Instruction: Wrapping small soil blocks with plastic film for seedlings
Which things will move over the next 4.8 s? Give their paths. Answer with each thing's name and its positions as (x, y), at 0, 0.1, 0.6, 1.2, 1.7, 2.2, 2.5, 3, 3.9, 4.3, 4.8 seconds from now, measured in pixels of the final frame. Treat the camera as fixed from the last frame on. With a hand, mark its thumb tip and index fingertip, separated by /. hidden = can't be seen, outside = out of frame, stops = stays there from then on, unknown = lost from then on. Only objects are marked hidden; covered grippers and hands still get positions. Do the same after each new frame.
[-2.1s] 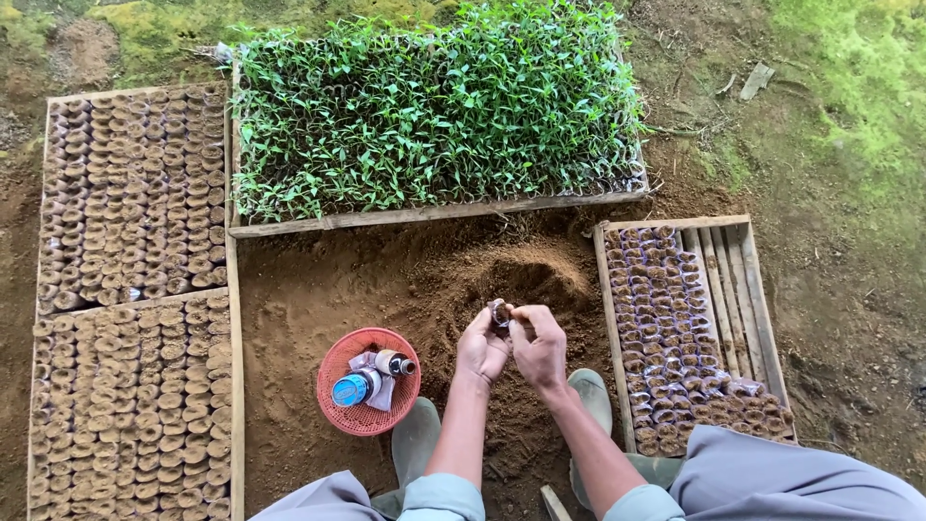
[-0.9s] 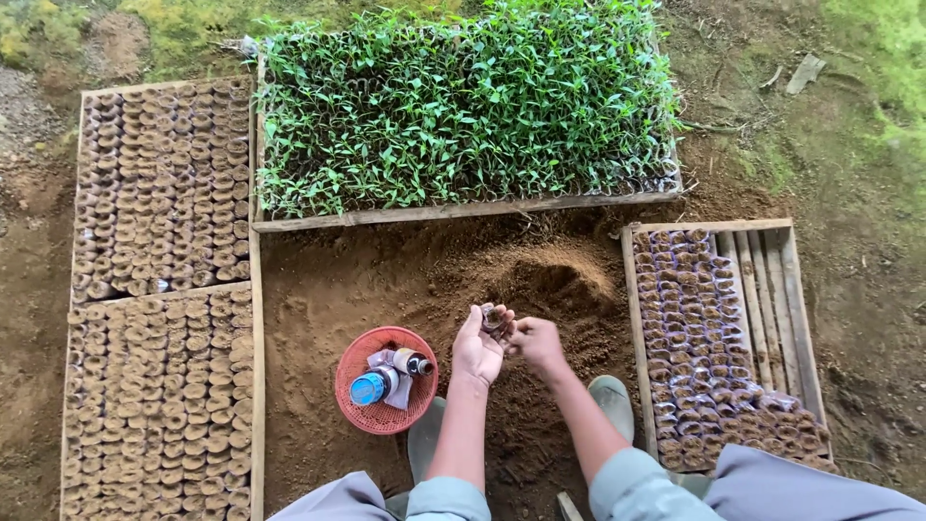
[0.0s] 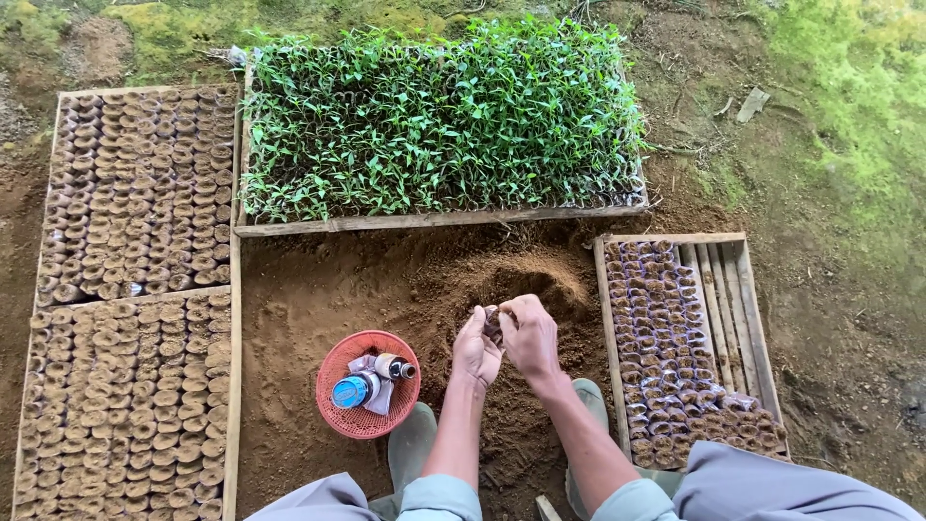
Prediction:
small plastic soil sleeve: (493, 317) (494, 316) (493, 315) (510, 320) (523, 328) (562, 334) (592, 338) (642, 327) (679, 248) (686, 242) (683, 238)
left hand: (474, 308)/(488, 308) (475, 307)/(489, 308) (469, 304)/(490, 303) (489, 312)/(502, 303) (504, 314)/(514, 304) (527, 307)/(542, 319) (568, 330)/(569, 314) (615, 324)/(619, 301) (650, 250)/(675, 231) (642, 251)/(668, 229) (640, 243)/(672, 225)
right hand: (504, 315)/(499, 310) (503, 312)/(505, 307) (499, 332)/(497, 322) (510, 330)/(506, 334) (534, 313)/(544, 303) (567, 341)/(562, 334) (594, 343)/(594, 336) (636, 333)/(631, 324) (669, 255)/(668, 250) (672, 249)/(666, 242) (676, 257)/(657, 247)

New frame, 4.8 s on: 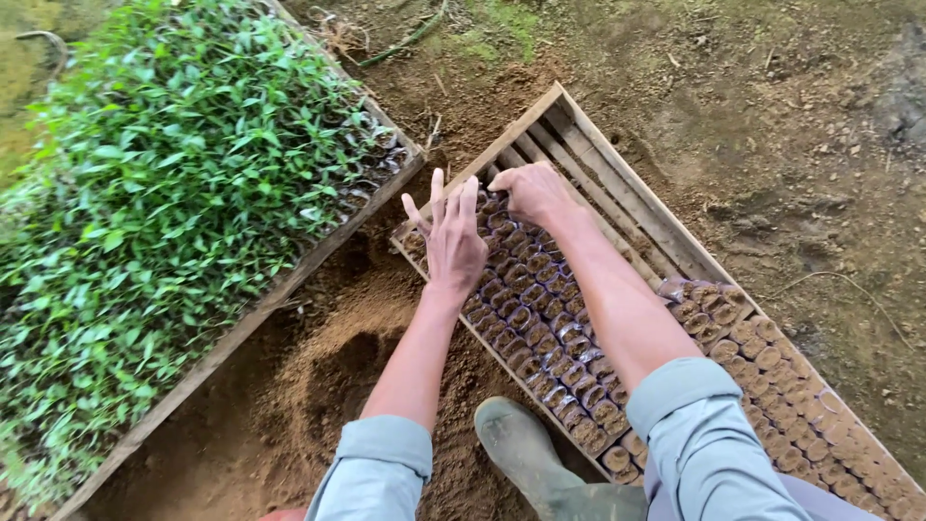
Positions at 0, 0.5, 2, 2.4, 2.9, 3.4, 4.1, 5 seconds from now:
small plastic soil sleeve: (495, 182) (484, 199) hidden hidden hidden hidden hidden hidden
left hand: (453, 226)/(471, 178) (414, 407)/(403, 382) outside outside outside outside outside outside
right hand: (516, 193)/(491, 193) (434, 303)/(423, 296) outside outside outside outside outside outside

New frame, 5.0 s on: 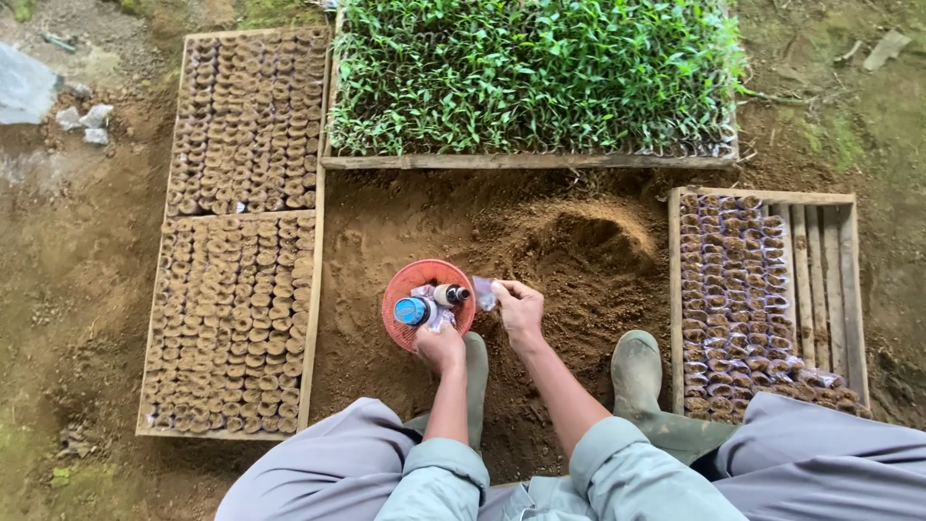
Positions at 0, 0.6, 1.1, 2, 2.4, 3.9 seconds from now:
small plastic soil sleeve: (485, 292) (541, 296) (538, 288) (531, 290) (552, 292) (584, 299)
left hand: (444, 322)/(433, 322) (533, 298)/(534, 306) (518, 301)/(515, 312) (506, 295)/(507, 302) (554, 303)/(551, 295) (587, 317)/(579, 303)
right hand: (491, 286)/(489, 281) (555, 289)/(557, 296) (546, 287)/(546, 288) (540, 288)/(539, 290) (562, 291)/(561, 291) (589, 308)/(585, 305)

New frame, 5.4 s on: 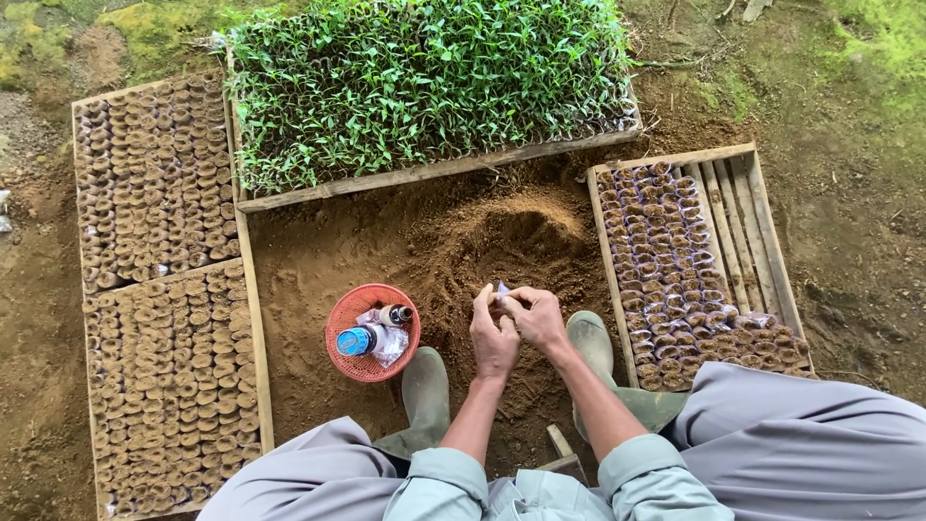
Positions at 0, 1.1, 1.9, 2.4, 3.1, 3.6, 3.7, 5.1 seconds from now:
small plastic soil sleeve: (501, 292) (491, 295) (486, 297) (456, 292) (469, 283) stops
left hand: (505, 321)/(493, 287) (490, 301)/(490, 301) (480, 300)/(483, 305) (450, 300)/(451, 300) (462, 287)/(464, 290) (471, 287)/(472, 291) stops
right hand: (503, 304)/(497, 300) (501, 302)/(499, 298) (495, 297)/(495, 293) (465, 286)/(459, 259) (492, 279)/(485, 274) (488, 283)/(479, 274) (489, 285)/(477, 273) (477, 294)/(474, 291)

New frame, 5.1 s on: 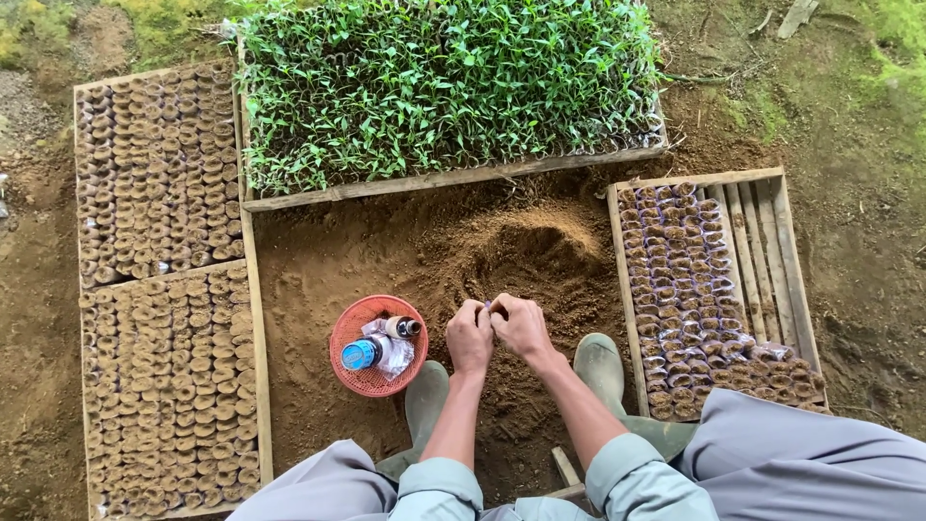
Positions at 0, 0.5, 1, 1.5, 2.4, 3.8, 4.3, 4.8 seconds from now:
small plastic soil sleeve: (488, 307) (483, 311) (481, 311) (485, 313) (484, 311) (483, 312) (483, 314) (468, 316)
left hand: (485, 311)/(487, 313) (473, 307)/(478, 311) (470, 307)/(475, 310) (476, 308)/(480, 310) (479, 308)/(484, 311) (474, 306)/(479, 298) (471, 312)/(477, 304) (453, 317)/(460, 303)
right hand: (493, 318)/(489, 315) (504, 315)/(511, 311) (493, 334)/(492, 325) (490, 316)/(490, 316) (500, 323)/(476, 307) (489, 322)/(491, 309) (491, 317)/(491, 313) (475, 338)/(487, 328)

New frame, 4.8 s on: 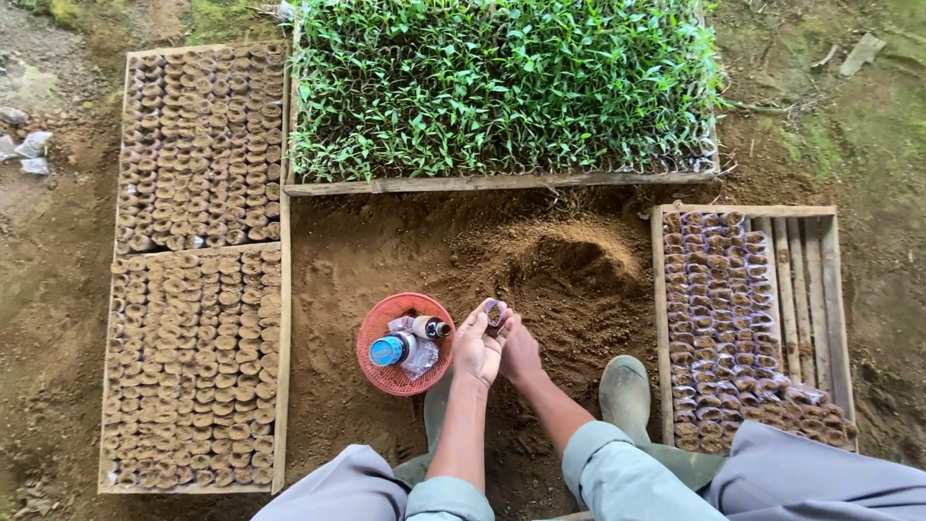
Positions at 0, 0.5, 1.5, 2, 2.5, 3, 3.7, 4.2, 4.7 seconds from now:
small plastic soil sleeve: (495, 314) (501, 308) (512, 309) (511, 308) (511, 306) (513, 307) (519, 311) (519, 308) (526, 308)
left hand: (481, 313)/(488, 300) (484, 306)/(491, 291) (497, 305)/(503, 290) (498, 303)/(507, 296) (497, 304)/(505, 292) (498, 303)/(505, 290) (508, 304)/(512, 291) (512, 304)/(516, 294) (520, 306)/(525, 298)
right hand: (495, 338)/(507, 329) (539, 318)/(536, 315) (528, 311)/(526, 299) (547, 303)/(545, 295) (500, 355)/(499, 348) (552, 323)/(550, 314) (536, 326)/(521, 305) (527, 319)/(526, 310) (529, 314)/(535, 313)

